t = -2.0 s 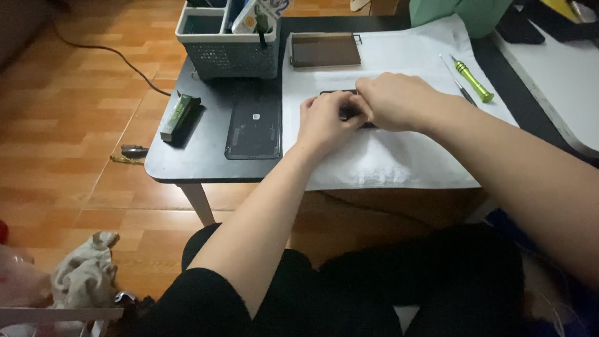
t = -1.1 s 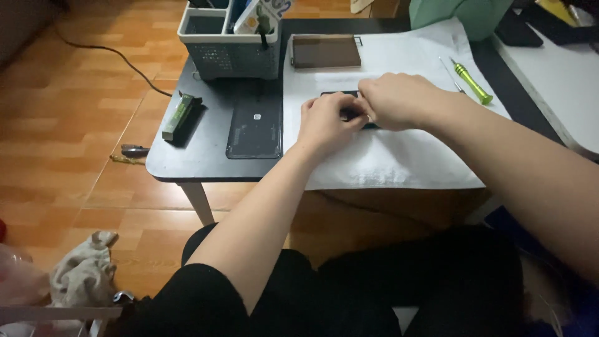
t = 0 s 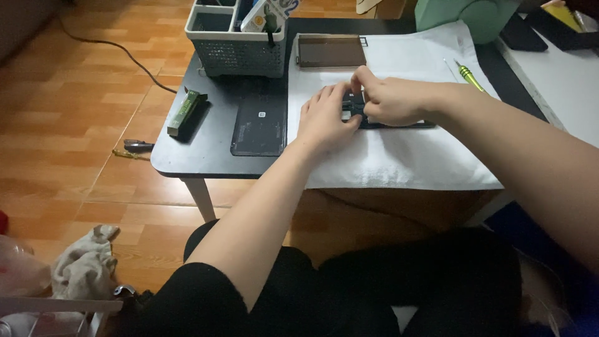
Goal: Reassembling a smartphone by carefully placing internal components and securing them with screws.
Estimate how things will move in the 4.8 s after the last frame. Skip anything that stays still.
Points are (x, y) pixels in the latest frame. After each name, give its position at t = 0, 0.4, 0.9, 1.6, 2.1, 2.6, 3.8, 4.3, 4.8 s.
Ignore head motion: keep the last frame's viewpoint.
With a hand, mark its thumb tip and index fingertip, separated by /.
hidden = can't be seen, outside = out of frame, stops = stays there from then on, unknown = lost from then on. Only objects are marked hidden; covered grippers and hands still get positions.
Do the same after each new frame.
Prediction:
black opened smartphone: (360, 111) (365, 111) (371, 114) (368, 104) (369, 111) (370, 115) (370, 115) (363, 112) (358, 99)
thin metal pry tool: (363, 95) (367, 111) (368, 112) (367, 101) (371, 105) (367, 111) (365, 110) (368, 110) (371, 109)
left hand: (359, 118)/(351, 89) (355, 118)/(353, 91) (356, 120)/(362, 115) (356, 117)/(363, 112) (355, 119)/(362, 115) (355, 119)/(363, 117) (351, 122)/(361, 118) (350, 120)/(356, 110) (351, 124)/(360, 117)
right hand: (370, 102)/(362, 93) (369, 102)/(365, 90) (368, 100)/(365, 88) (361, 114)/(366, 97) (368, 97)/(371, 108) (366, 98)/(375, 110) (367, 98)/(383, 109) (357, 99)/(379, 110) (354, 106)/(375, 110)

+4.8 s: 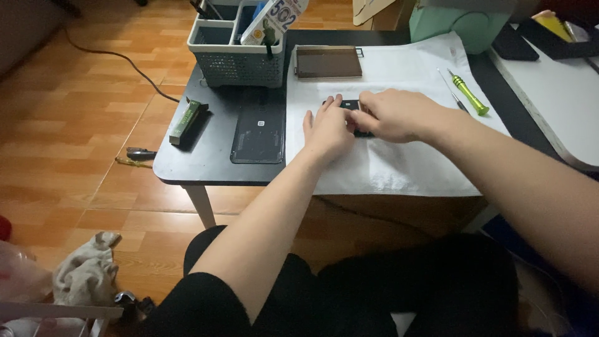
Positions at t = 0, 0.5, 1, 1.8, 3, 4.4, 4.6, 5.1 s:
black opened smartphone: (356, 108) (366, 117) (365, 122) (361, 114) (367, 127) (362, 129) (362, 123) (368, 126)
left hand: (349, 133)/(358, 126) (351, 129)/(357, 121) (352, 129)/(360, 123) (350, 130)/(360, 125) (352, 131)/(358, 124) (353, 127)/(347, 109) stops
right hand: (352, 115)/(373, 119) (370, 111)/(371, 114) (364, 111)/(374, 117) (367, 117)/(370, 122) (368, 113)/(368, 114) (358, 119)/(361, 119) (360, 110)/(359, 114) (362, 107)/(356, 108)

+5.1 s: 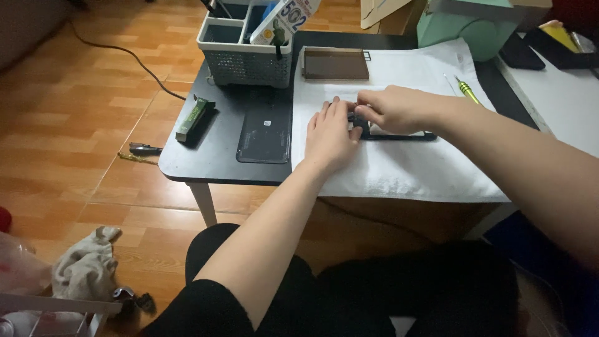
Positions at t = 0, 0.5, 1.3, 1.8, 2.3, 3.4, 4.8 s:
black opened smartphone: (373, 128) (377, 129) (377, 122) (376, 119) (376, 116) (379, 110) (382, 104)
thin metal pry tool: hidden hidden (379, 96) (383, 98) (403, 92) (406, 84) (393, 127)
left hand: (358, 129)/(353, 111) (359, 128)/(356, 121) (359, 130)/(356, 125) (358, 130)/(356, 123) (360, 129)/(351, 107) (352, 115)/(360, 106) (359, 110)/(348, 95)
right hand: (368, 109)/(362, 110) (373, 116)/(358, 100) (375, 130)/(368, 127) (375, 134)/(369, 130) (373, 135)/(380, 113) (411, 120)/(411, 112) (388, 132)/(389, 129)

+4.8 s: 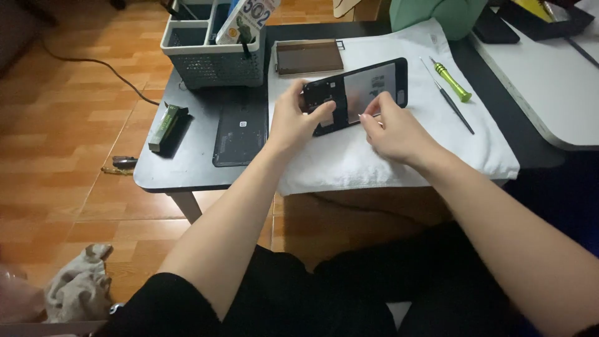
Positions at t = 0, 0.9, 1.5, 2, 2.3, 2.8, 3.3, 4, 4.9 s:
thin metal pry tool: (369, 117) (370, 121) (370, 125) (367, 125) (365, 126) (367, 123) (360, 122) (364, 128) (369, 123)
left hand: (333, 103)/(321, 88) (336, 112)/(322, 87) (334, 114)/(320, 91) (336, 113)/(322, 89) (334, 113)/(319, 88) (334, 112)/(320, 88) (333, 111)/(319, 88) (336, 113)/(321, 93) (337, 115)/(323, 96)
right hand: (364, 122)/(366, 119) (364, 120)/(365, 115) (364, 119)/(366, 122) (363, 119)/(364, 123) (362, 119)/(363, 123) (360, 120)/(363, 125) (358, 116)/(360, 130) stops

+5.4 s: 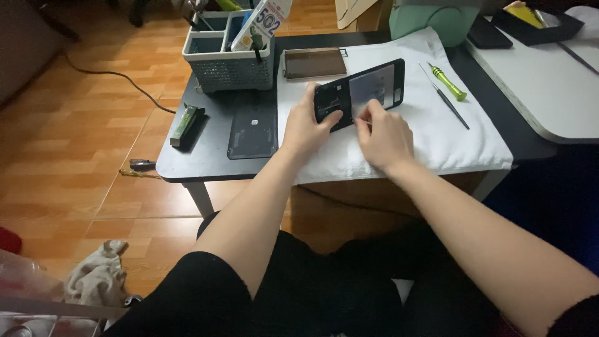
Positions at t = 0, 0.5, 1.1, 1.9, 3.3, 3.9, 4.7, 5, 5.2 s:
thin metal pry tool: (363, 122) (362, 127) (360, 134) (372, 120) (373, 119) (371, 124) (362, 125) (375, 119) (370, 116)
right hand: (359, 121)/(361, 122) (368, 122)/(364, 118) (370, 130)/(352, 121) (363, 122)/(365, 120) (363, 119)/(365, 120) (361, 120)/(366, 122) (360, 124)/(357, 124) (376, 118)/(372, 118) (370, 117)/(365, 113)

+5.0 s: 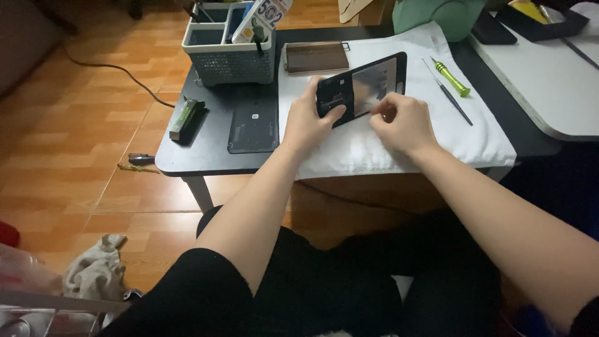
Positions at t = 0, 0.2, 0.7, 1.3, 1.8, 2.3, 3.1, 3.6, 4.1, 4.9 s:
thin metal pry tool: (377, 114) (373, 111) (369, 115) (371, 117) (369, 120) (363, 119) (366, 128) (360, 129) (365, 116) (366, 117)
left hand: (344, 105)/(331, 86) (344, 105)/(331, 86) (345, 105)/(333, 97) stops
right hand: (378, 113)/(374, 114) (372, 112)/(367, 108) (369, 114)/(368, 118) (369, 112)/(369, 119) (363, 119)/(364, 118) (360, 118)/(357, 120) (370, 117)/(362, 112) (365, 131)/(370, 129) (368, 118)/(366, 118) (363, 121)/(365, 124)

